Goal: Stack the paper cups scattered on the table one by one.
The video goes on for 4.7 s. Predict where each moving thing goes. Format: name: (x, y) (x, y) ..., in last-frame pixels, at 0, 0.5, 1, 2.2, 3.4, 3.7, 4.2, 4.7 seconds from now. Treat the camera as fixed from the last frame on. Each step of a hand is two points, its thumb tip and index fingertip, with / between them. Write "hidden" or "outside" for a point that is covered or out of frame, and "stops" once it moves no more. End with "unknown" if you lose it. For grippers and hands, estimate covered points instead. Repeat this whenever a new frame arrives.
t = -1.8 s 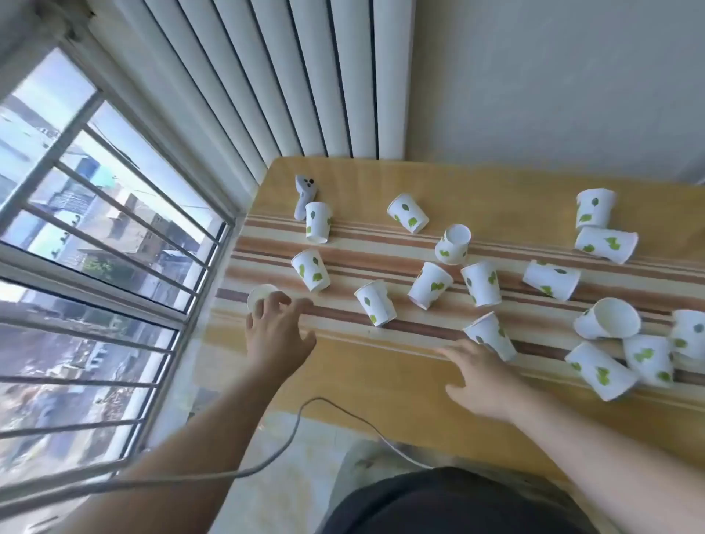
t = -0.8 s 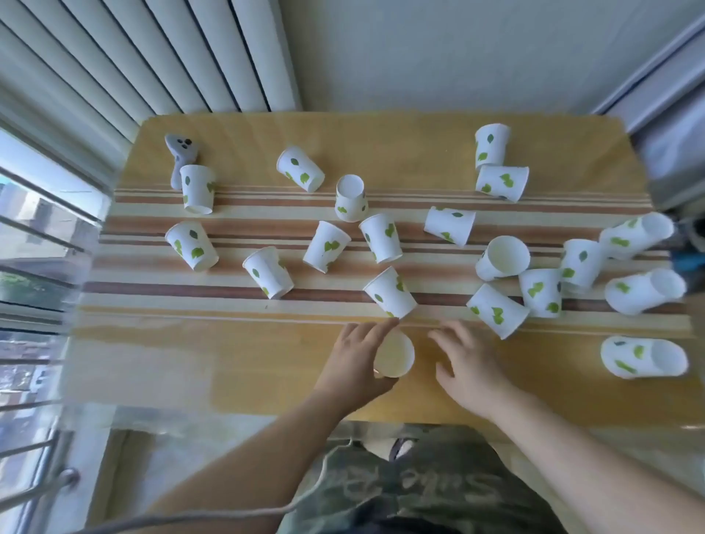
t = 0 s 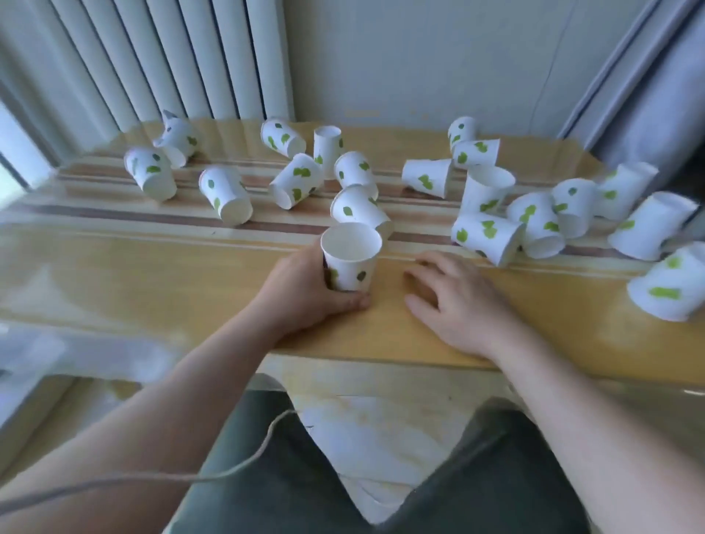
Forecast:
white paper cup with green leaves: (350, 259) (343, 235) (337, 231) (350, 210) (347, 205) (348, 204) (354, 206) (342, 204)
white paper cup with green leaves: (361, 211) (361, 211) (379, 219) hidden hidden hidden hidden hidden
white paper cup with green leaves: (296, 181) (296, 181) (296, 181) (296, 181) (296, 181) (295, 177) (330, 159) hidden
left hand: (370, 304)/(352, 253) (342, 269)/(343, 241) (343, 256)/(327, 227) (218, 177)/(198, 157) (310, 163)/(287, 136) (314, 171)/(287, 151) (351, 172)/(335, 133) (185, 164)/(161, 145)
right hand: (407, 294)/(406, 268) (384, 198)/(386, 186) (364, 220)/(373, 172) (340, 238)/(346, 202) (339, 231)/(344, 194) (339, 229)/(345, 193) (341, 227)/(347, 187) (332, 234)/(340, 192)

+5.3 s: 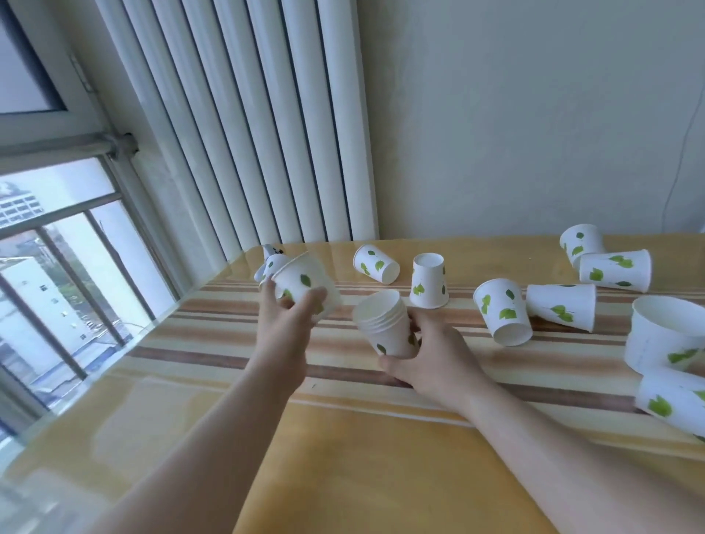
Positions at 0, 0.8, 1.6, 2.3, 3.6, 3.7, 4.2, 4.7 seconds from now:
white paper cup with green leaves: (389, 331) (397, 335) (393, 331) (397, 328) (371, 315) (370, 314) (375, 318) (376, 322)
white paper cup with green leaves: (275, 265) (275, 265) (324, 262) hidden hidden hidden hidden hidden
white paper cup with green leaves: (428, 280) (428, 280) (428, 280) (428, 280) (443, 306) (440, 289) (431, 270) (422, 282)
left hand: (322, 294)/(300, 271) (314, 289)/(308, 282) (341, 272)/(341, 261) (406, 344)/(391, 305) (376, 342)/(374, 304) (376, 342)/(374, 302) (380, 345)/(379, 302) (383, 346)/(381, 291)
right hand: (378, 362)/(392, 328) (386, 364)/(396, 329) (384, 361)/(393, 323) (379, 353)/(400, 315) (434, 322)/(428, 264) (428, 306)/(431, 246) (408, 284)/(458, 228) (400, 306)/(429, 247)

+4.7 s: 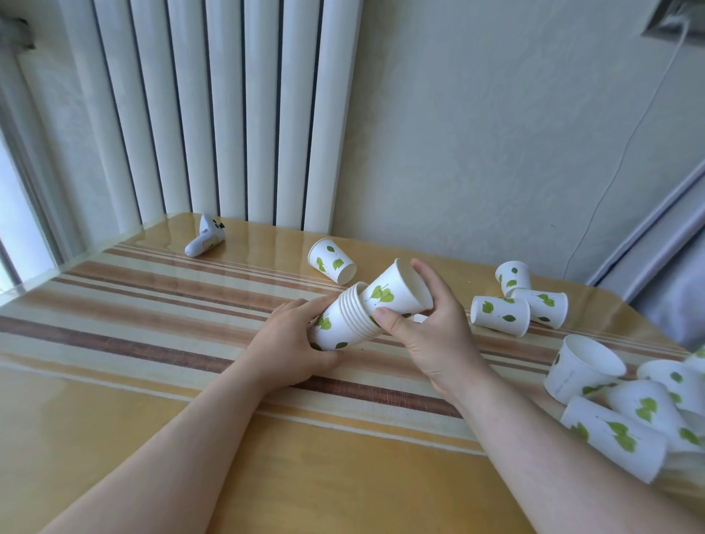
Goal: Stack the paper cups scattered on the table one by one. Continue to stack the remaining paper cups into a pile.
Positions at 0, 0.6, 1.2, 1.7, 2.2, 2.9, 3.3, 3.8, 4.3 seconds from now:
white paper cup with green leaves: (337, 326) (340, 323) (338, 322) (333, 321) (327, 301) (337, 315) (344, 330) (406, 362) (445, 350)
white paper cup with green leaves: (420, 318) (423, 323) (423, 267) (387, 278) hidden hidden hidden hidden hidden
white paper cup with green leaves: (332, 261) (332, 261) (332, 261) (332, 261) (332, 261) (442, 275) (398, 281) hidden hidden
left hand: (341, 352)/(346, 293) (340, 348)/(347, 303) (341, 350)/(347, 304) (342, 345)/(344, 297) (339, 322)/(317, 306) (345, 341)/(337, 306) (356, 358)/(351, 305) (432, 399)/(410, 354) (467, 389)/(443, 355)
right hand: (375, 315)/(410, 258) (421, 333)/(430, 314) (408, 270)/(427, 255) (384, 312)/(396, 270) (332, 250)/(350, 242) (426, 285)/(442, 264) (379, 308)/(408, 265) (448, 398)/(442, 343) (630, 476)/(629, 404)

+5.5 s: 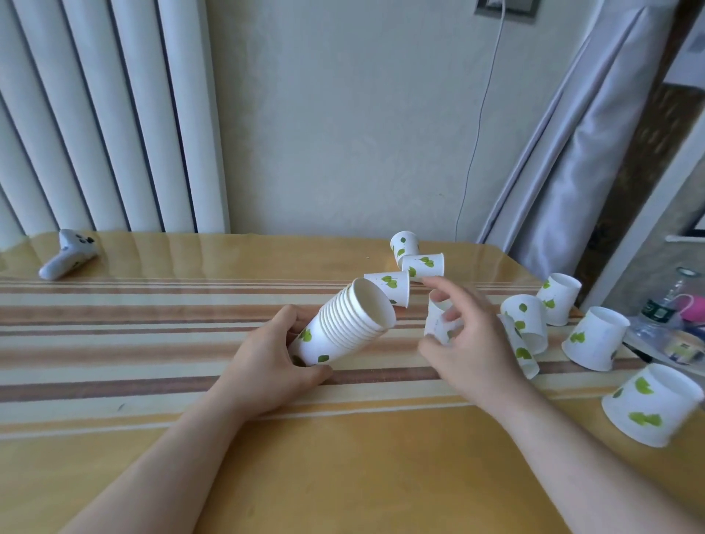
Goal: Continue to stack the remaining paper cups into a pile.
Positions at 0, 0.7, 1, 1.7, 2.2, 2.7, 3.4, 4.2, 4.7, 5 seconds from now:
white paper cup with green leaves: (326, 338) (322, 336) (322, 339) (304, 318) (283, 319) (282, 320) (318, 330) (314, 341) (315, 332) (309, 328)
white paper cup with green leaves: (443, 320) (440, 275) (394, 288) hidden hidden hidden hidden hidden hidden hidden
white paper cup with green leaves: (389, 288) (389, 288) (387, 289) (384, 291) (397, 268) (357, 278) hidden hidden hidden hidden
white paper cup with green leaves: (520, 347) (520, 347) (520, 347) (520, 347) (520, 347) (520, 347) (492, 342) (343, 252) hidden hidden
left hand: (328, 373)/(319, 329) (333, 367)/(321, 322) (332, 369)/(321, 322) (319, 338)/(300, 304) (297, 343)/(283, 302) (296, 342)/(283, 302) (327, 361)/(310, 324) (330, 372)/(310, 317) (326, 361)/(306, 324) (322, 352)/(302, 318)
right hand: (423, 340)/(419, 279) (439, 264)/(458, 252) (373, 300)/(417, 240) (392, 311)/(388, 277) (415, 259)/(419, 242) (366, 282)/(383, 249) (473, 352)/(493, 317) (325, 277)/(349, 236) (410, 320)/(412, 289) (433, 279)/(455, 267)

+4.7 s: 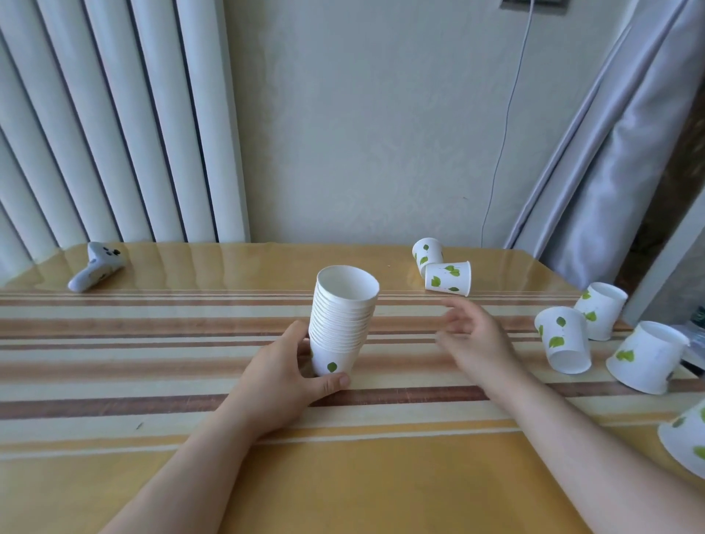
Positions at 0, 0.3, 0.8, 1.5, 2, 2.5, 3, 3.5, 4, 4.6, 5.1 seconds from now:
white paper cup with green leaves: (335, 349) (329, 344) (328, 345) (316, 335) (314, 336) (319, 332) (318, 333) (338, 351) (335, 349) (353, 358) (358, 358)
white paper cup with green leaves: (447, 277) (447, 277) (451, 274) (415, 231) (380, 249) hidden hidden hidden hidden hidden hidden
white paper cup with green leaves: (427, 253) (427, 253) (427, 253) (427, 253) (427, 253) (427, 253) (431, 256) (462, 247) (387, 287) hidden hidden
left hand: (347, 380)/(326, 339) (342, 370)/(321, 334) (345, 373)/(328, 329) (330, 359)/(313, 325) (329, 355)/(308, 327) (335, 356)/(312, 330) (332, 355)/(308, 331) (349, 378)/(336, 334) (350, 379)/(331, 342) (369, 382)/(351, 351) (372, 385)/(352, 354)
right hand: (435, 335)/(437, 302) (459, 289)/(482, 276) (452, 293)/(454, 296) (417, 232)/(409, 220) (405, 247)/(395, 213) (431, 250)/(458, 240) (416, 262)/(443, 243) (445, 257)/(448, 239) (418, 324)/(433, 267) (548, 327)/(562, 302) (538, 332)/(563, 311)

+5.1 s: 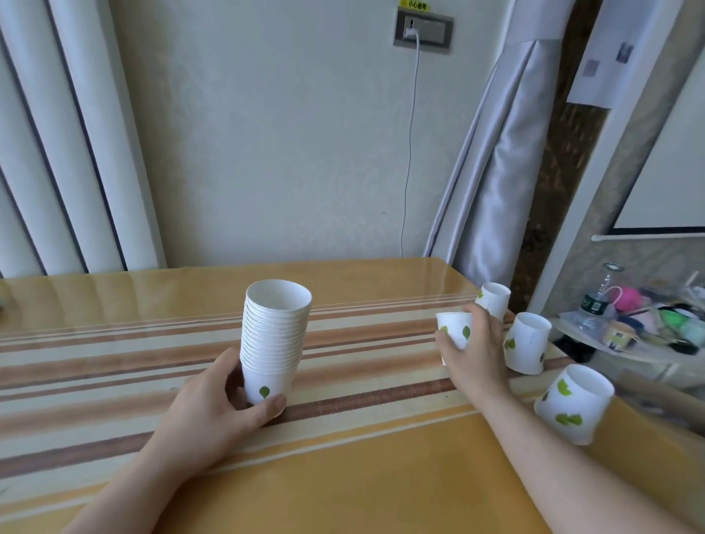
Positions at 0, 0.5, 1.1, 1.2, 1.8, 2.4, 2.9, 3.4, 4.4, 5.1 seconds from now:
white paper cup with green leaves: (268, 378) (279, 385) (273, 381) (279, 389) (395, 376) stops
white paper cup with green leaves: (455, 333) (394, 285) (305, 304) hidden hidden hidden hidden hidden hidden hidden
white paper cup with green leaves: (574, 403) (574, 403) (574, 403) (574, 403) (574, 403) (570, 404) (533, 396) (509, 340) (416, 300) hidden
white paper cup with green leaves: (527, 342) (527, 342) (527, 342) (527, 342) (527, 342) (527, 342) (527, 342) (525, 342) (520, 342) (544, 367)
left hand: (282, 404)/(262, 374) (286, 418)/(279, 377) (286, 416)/(272, 375) (289, 421)/(276, 383) (411, 403)/(387, 372) (405, 401)/(376, 379) (403, 401)/(380, 374) (405, 400)/(381, 375) (409, 398)/(393, 376) (410, 401)/(394, 378)
right hand: (440, 332)/(458, 311) (395, 287)/(412, 254) (380, 378)/(393, 319) (412, 396)/(421, 354) (460, 380)/(451, 354) (566, 427)/(547, 365) (529, 429)/(531, 351) (500, 353)/(537, 307) (514, 353)/(511, 312) (540, 377)/(545, 343)

